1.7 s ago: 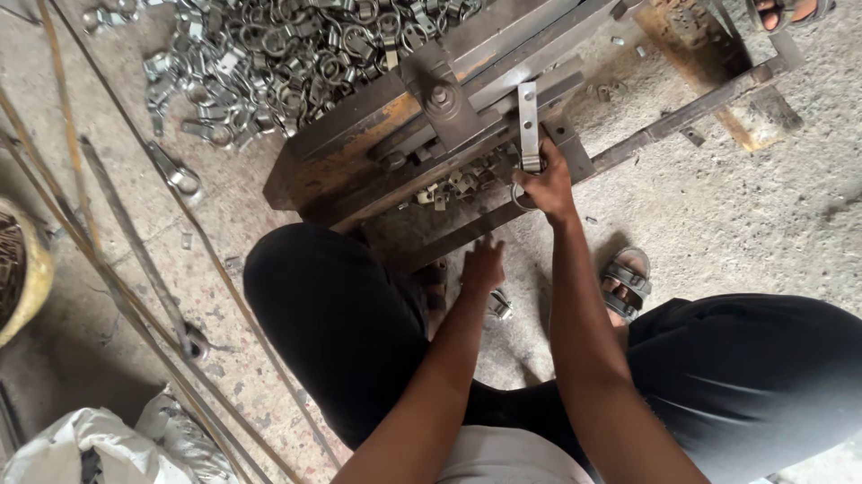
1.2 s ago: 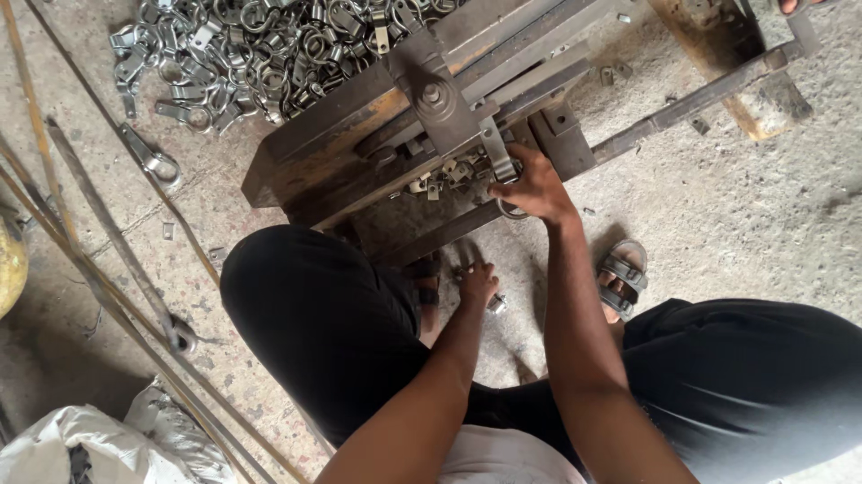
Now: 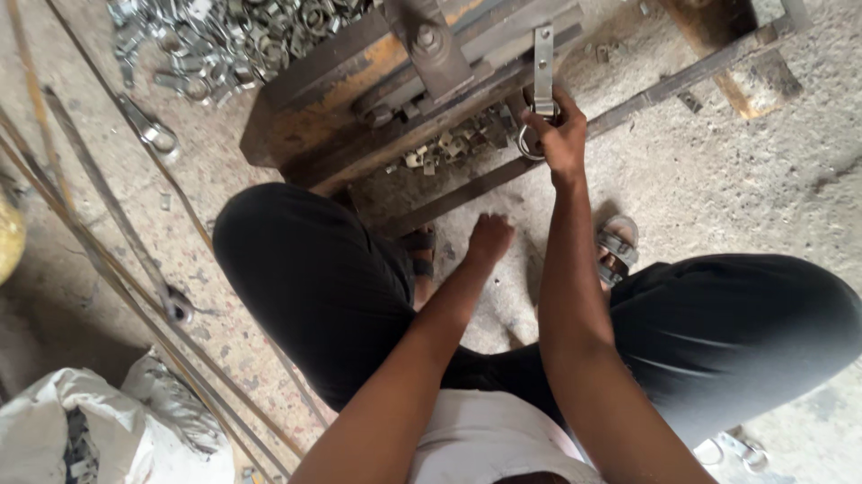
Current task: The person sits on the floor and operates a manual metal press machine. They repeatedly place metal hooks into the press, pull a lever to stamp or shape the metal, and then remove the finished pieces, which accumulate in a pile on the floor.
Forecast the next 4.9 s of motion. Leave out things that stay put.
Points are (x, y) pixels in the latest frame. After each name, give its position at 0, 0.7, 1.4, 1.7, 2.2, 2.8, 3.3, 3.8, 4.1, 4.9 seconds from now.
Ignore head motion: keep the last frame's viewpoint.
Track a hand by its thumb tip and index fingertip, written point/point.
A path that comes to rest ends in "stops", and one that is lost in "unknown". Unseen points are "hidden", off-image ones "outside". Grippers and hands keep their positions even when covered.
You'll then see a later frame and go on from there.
steel strap hook with ring: (541, 94) (512, 92) (489, 106) (492, 97) (615, 166) hidden hidden hidden hidden hidden
steel strap hook with ring: (466, 255) (435, 268) (471, 233) (488, 216) (524, 175) (500, 110) (497, 109) (489, 118) (489, 116) (495, 121)
left hand: (509, 229)/(506, 231) (464, 265)/(460, 251) (493, 240)/(488, 234) (496, 211)/(479, 209) (535, 200)/(520, 183) (511, 142)/(514, 130) (510, 141)/(496, 109) (504, 141)/(494, 120) (501, 140)/(491, 122) (482, 152)/(479, 134)
right hand: (525, 115)/(547, 85) (505, 107)/(513, 77) (475, 118)/(492, 77) (475, 111)/(497, 69) (672, 168)/(647, 149) (495, 135)/(508, 104) (497, 131)/(504, 98) (488, 133)/(492, 94) (494, 126)/(493, 93) (483, 139)/(499, 102)

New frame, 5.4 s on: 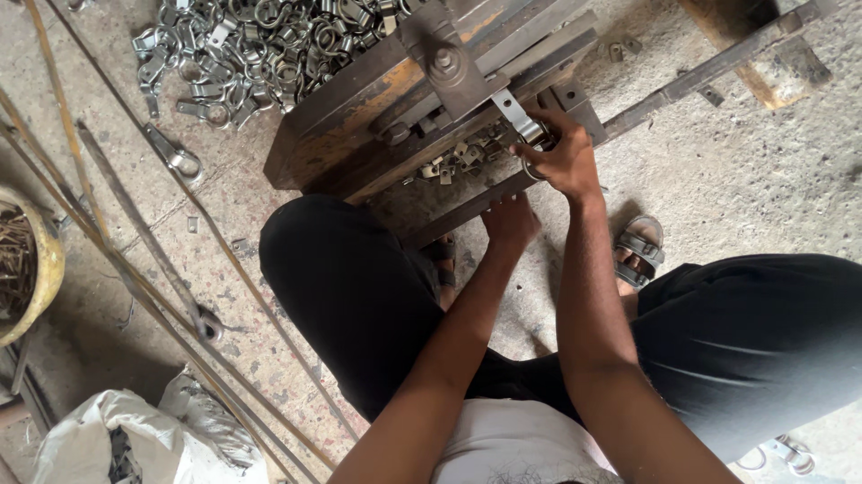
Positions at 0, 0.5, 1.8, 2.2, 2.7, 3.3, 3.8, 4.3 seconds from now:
steel strap hook with ring: (527, 129) (561, 92) (508, 108) (509, 106) (508, 107) (544, 141) (703, 31) hidden
left hand: (533, 211)/(522, 194) (536, 233)/(523, 217) (534, 233)/(526, 221) (537, 235)/(523, 227) (523, 247)/(516, 232) (521, 253)/(518, 245) (522, 258)/(518, 245) (526, 246)/(516, 232)
right hand: (513, 151)/(529, 113) (550, 109)/(568, 82) (496, 118)/(510, 86) (497, 123)/(516, 85) (493, 121)/(517, 98) (521, 147)/(542, 132) (746, 84)/(753, 39) outside

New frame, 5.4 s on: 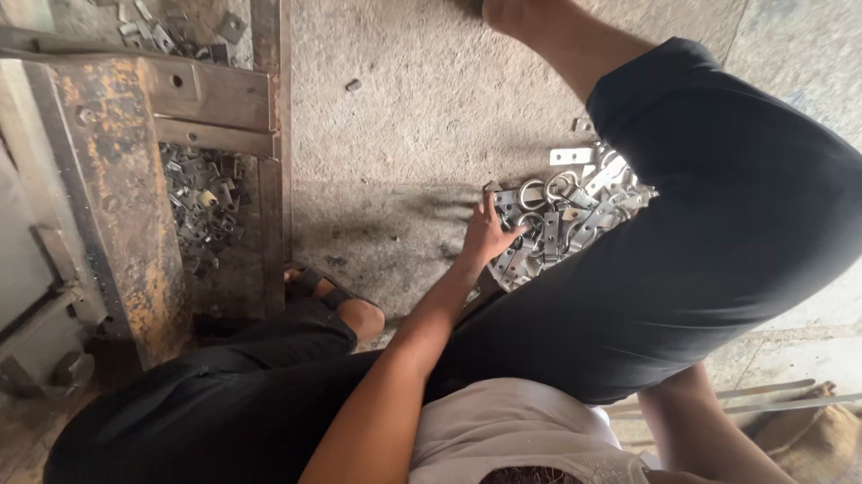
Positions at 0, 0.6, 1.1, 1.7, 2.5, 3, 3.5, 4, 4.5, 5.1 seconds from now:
bunch of steel ring hooks: (541, 219) (552, 212) (558, 203) (511, 156) (325, 176) (323, 192) stops
bunch of steel ring hooks: hidden hidden hidden (504, 255) (504, 255) (504, 255) (528, 261) (505, 257) (532, 203) (411, 229)
left hand: (529, 226)/(488, 184) (535, 208)/(488, 192) (546, 187)/(511, 177) (498, 178)/(475, 169) (331, 172)/(305, 171) (500, 256)/(514, 203) (477, 288)/(510, 252) (478, 253)/(511, 245) (497, 217)/(530, 186) (426, 202)/(445, 152)
right hand: (656, 254)/(650, 253) (647, 222)/(635, 223) (612, 195)/(600, 198) (530, 182)/(533, 163) (544, 128)/(558, 77) (624, 262)/(686, 223) (507, 311)/(534, 255) (490, 311)/(511, 255) (529, 234)/(551, 179) (387, 245)/(387, 190)

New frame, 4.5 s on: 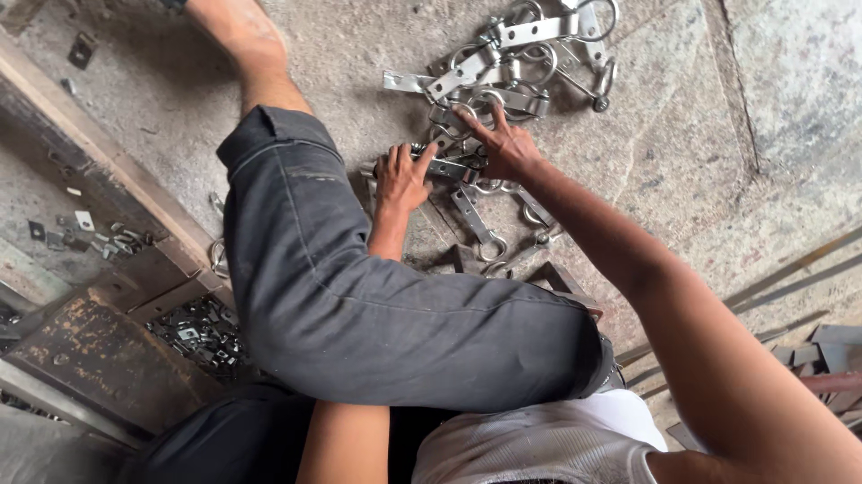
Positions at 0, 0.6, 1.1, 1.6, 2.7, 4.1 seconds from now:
bunch of steel ring hooks: (451, 151) (364, 244) hidden hidden hidden hidden
cluster of steel ring hooks: (498, 67) (498, 67) (498, 67) (494, 74) (461, 94) hidden
steel strap hook with ring: hidden hidden hidden hidden outside (568, 44)
left hand: (435, 182)/(441, 135) (359, 215)/(343, 164) (440, 226)/(447, 171) (454, 233)/(471, 195) (347, 210)/(350, 202) (403, 139)/(420, 126)
right hand: (481, 175)/(460, 112) (345, 272)/(315, 229) unknown

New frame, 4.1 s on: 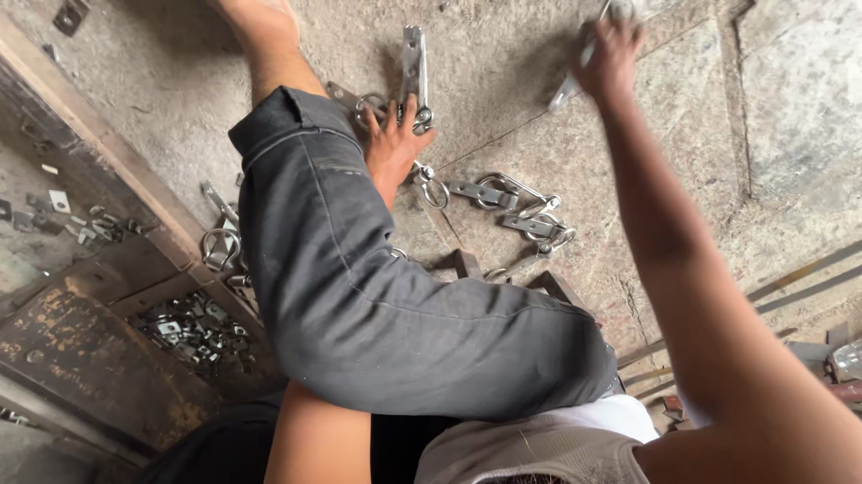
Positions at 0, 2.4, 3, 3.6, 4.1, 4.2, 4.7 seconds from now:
small bunch of steel ring hooks: (515, 208) (492, 197) (483, 136) (292, 214) (293, 226) stops
steel strap hook with ring: hidden hidden hidden (490, 192) (515, 168) (519, 171) hidden
steel strap hook with ring: hidden hidden hidden (434, 318) (468, 296) (469, 290) (409, 309)
left hand: (407, 138)/(425, 126) (351, 96)/(316, 25) (403, 197)/(394, 152) (301, 228)/(291, 213) (474, 303)/(472, 297) (477, 293)/(474, 291) (419, 246)/(419, 245)
right hand: (569, 21)/(575, 8) (487, 227)/(465, 210) (486, 154)/(472, 122) (367, 183)/(328, 156) (538, 218)/(514, 175) (539, 198)/(521, 162) (568, 139)/(573, 108)

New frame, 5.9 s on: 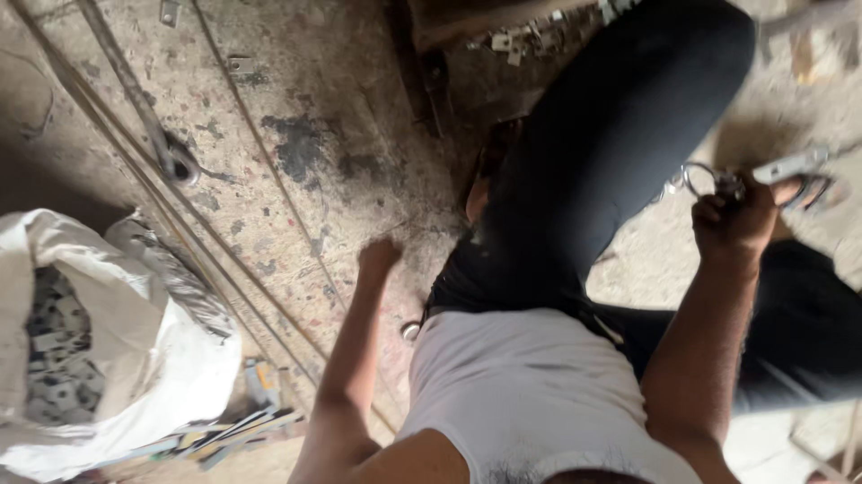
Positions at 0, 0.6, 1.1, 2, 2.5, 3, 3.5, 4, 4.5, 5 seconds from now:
steel strap hook with ring: (748, 179) (800, 122) (750, 125) (689, 129) (775, 81) (822, 44) (800, 19) outside outside outside
steel strap hook with ring: (411, 331) (411, 331) (412, 346) (360, 55) outside outside outside outside outside outside
left hand: (406, 238)/(396, 235) (450, 312)/(450, 296) (443, 363)/(461, 344) (405, 32)/outside (715, 72)/(709, 34) (712, 32)/(693, 17) (693, 38)/(655, 16) (681, 39)/(656, 21) (677, 13)/(664, 16) outside/(649, 9)
right hand: (750, 173)/(740, 178) (773, 136)/(743, 118) (716, 77)/(686, 71) (628, 136)/(638, 138) (690, 91)/(685, 90) (702, 67)/(714, 64) (700, 47)/(702, 53) (703, 30)/(723, 29) (720, 37)/(722, 28) (679, 28)/(683, 23)

